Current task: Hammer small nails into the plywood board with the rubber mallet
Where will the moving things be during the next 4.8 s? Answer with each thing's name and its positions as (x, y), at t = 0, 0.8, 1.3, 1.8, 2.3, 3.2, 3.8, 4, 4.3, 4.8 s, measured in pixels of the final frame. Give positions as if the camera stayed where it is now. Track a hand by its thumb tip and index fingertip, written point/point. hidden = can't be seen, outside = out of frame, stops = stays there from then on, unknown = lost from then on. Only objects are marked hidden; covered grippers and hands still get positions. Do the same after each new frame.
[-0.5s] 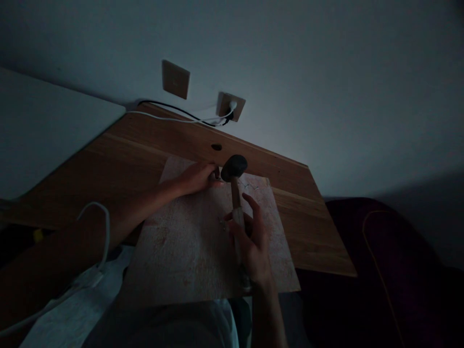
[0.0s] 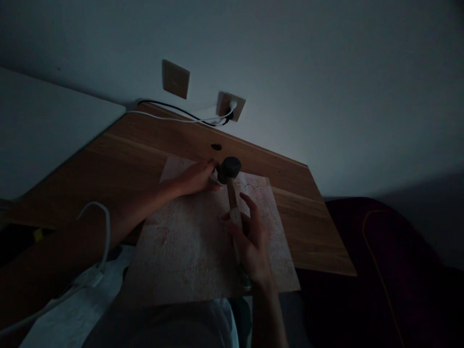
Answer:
black rubber mallet with wooden handle: (232, 197) (253, 199) (252, 199) (251, 199) (247, 199) (237, 196) (229, 192) (227, 194) (229, 195) (269, 199)
left hand: (219, 186)/(219, 174) (219, 214)/(219, 218) (209, 173)/(212, 173) (209, 177)/(211, 177) (211, 179)/(211, 178) (209, 178)/(211, 179) (213, 187)/(213, 169) (213, 188)/(214, 165) (212, 188)/(212, 166) (230, 216)/(231, 223)
right hand: (229, 221)/(240, 195) (249, 218)/(264, 197) (248, 219)/(264, 198) (248, 220)/(262, 198) (244, 221)/(258, 198) (234, 219)/(247, 193) (226, 217)/(238, 189) (223, 218)/(236, 190) (228, 220)/(243, 191) (265, 223)/(281, 200)

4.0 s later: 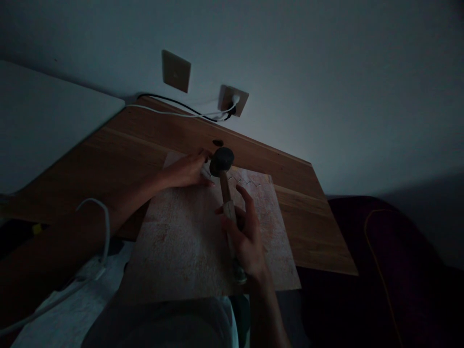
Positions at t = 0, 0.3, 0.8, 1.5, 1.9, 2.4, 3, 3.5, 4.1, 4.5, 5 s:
black rubber mallet with wooden handle: (226, 190) (229, 192) (270, 197) (262, 195) (262, 195) (259, 195) (246, 193) (216, 188) (221, 188) (215, 188) (220, 192)
left hand: (212, 185)/(214, 161) (212, 185)/(212, 162) (230, 212)/(230, 220) (221, 216)/(221, 222) (218, 196)/(222, 199) (201, 172)/(206, 171) (205, 175)/(203, 170) (201, 179)/(202, 163) (204, 175)/(200, 171) (202, 175)/(201, 171) (203, 176)/(201, 152)
right hand: (222, 215)/(235, 186) (227, 217)/(243, 187) (264, 220)/(282, 197) (258, 221)/(274, 196) (258, 219)/(274, 196) (254, 220)/(270, 196) (241, 218)/(257, 193) (211, 214)/(226, 185) (215, 214)/(231, 185) (209, 216)/(226, 184) (217, 217)/(234, 186)

